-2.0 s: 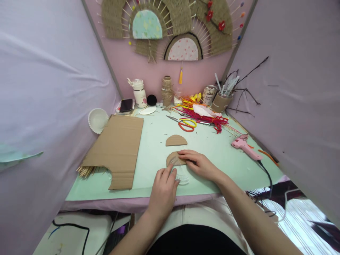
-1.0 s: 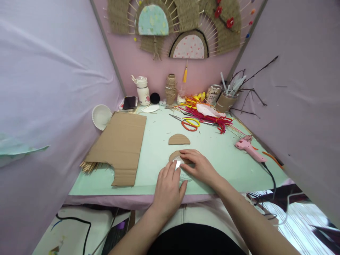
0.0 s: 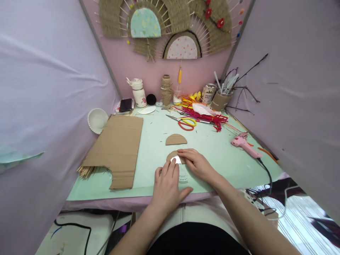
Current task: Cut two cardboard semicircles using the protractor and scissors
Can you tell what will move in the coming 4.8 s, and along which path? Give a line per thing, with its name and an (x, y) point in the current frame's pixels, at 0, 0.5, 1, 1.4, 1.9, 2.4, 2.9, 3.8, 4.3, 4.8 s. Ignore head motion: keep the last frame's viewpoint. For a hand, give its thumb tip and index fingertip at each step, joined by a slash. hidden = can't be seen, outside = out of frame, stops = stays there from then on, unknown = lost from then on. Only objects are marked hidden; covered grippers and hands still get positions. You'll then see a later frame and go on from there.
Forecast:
left hand: (188, 184)/(180, 164) (183, 179)/(179, 163) (182, 179)/(180, 163) (183, 180)/(180, 162) (188, 181)/(181, 161) stops

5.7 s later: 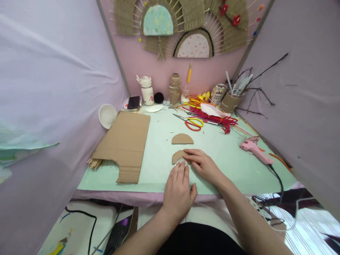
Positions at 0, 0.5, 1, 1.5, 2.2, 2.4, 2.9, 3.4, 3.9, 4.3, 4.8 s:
red pen: (212, 124) (212, 124) (211, 120) (210, 117) (191, 156) (192, 157) (192, 158) (209, 141) (206, 143) (195, 132) (202, 127)
left hand: (191, 182)/(188, 166) (184, 184)/(187, 166) (189, 180)/(188, 166) (190, 181)/(188, 166) (183, 180)/(189, 169) (183, 182)/(188, 168) (191, 183)/(189, 166) (184, 177)/(189, 164) (187, 174)/(188, 161) (187, 173)/(188, 161) (188, 178)/(189, 165)

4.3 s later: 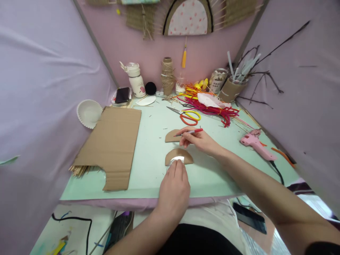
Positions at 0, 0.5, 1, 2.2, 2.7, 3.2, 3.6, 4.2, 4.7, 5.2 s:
red pen: (189, 132) (197, 122) (188, 136) (185, 143) (186, 144) (185, 144) (188, 152) (188, 155) stops
left hand: (181, 176)/(183, 162) (183, 180)/(184, 165) (180, 181)/(184, 163) (185, 170)/(183, 160) (187, 172)/(183, 160) (187, 171)/(183, 161) (185, 170)/(183, 158) (185, 173)/(183, 159) (187, 170)/(183, 159) (188, 176)/(184, 160)
right hand: (182, 133)/(177, 136) (192, 129)/(185, 132) (187, 153)/(179, 148) (186, 154)/(178, 150) (186, 154)/(178, 150) (186, 155)/(178, 150) (190, 159)/(179, 153) stops

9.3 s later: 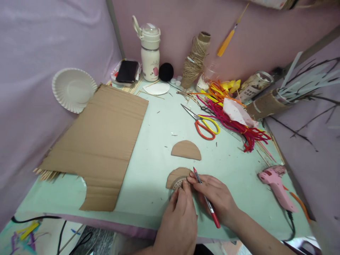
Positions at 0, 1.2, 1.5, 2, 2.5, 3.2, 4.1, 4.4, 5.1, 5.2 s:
left hand: (196, 209)/(191, 191) (197, 211)/(192, 188) (183, 212)/(188, 192) (185, 211)/(189, 192) (191, 212)/(192, 190) (199, 212)/(194, 190) stops
right hand: (201, 191)/(191, 184) (205, 192)/(194, 188) (203, 193)/(194, 186) (206, 191)/(194, 185) (207, 192)/(194, 186) (205, 196)/(194, 189) (203, 198)/(193, 189) stops

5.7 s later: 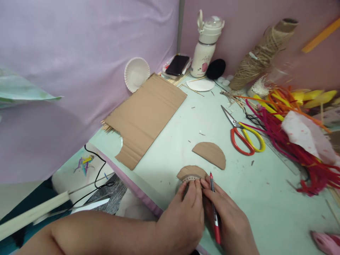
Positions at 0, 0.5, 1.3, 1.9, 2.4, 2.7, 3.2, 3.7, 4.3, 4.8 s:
right hand: (211, 203)/(202, 189) (214, 199)/(204, 186) (218, 198)/(207, 187) (218, 199)/(207, 187) (217, 200)/(206, 186) (216, 200)/(205, 186) (216, 201)/(205, 185) (214, 201)/(205, 186) (216, 200)/(207, 186) (212, 199)/(204, 185)

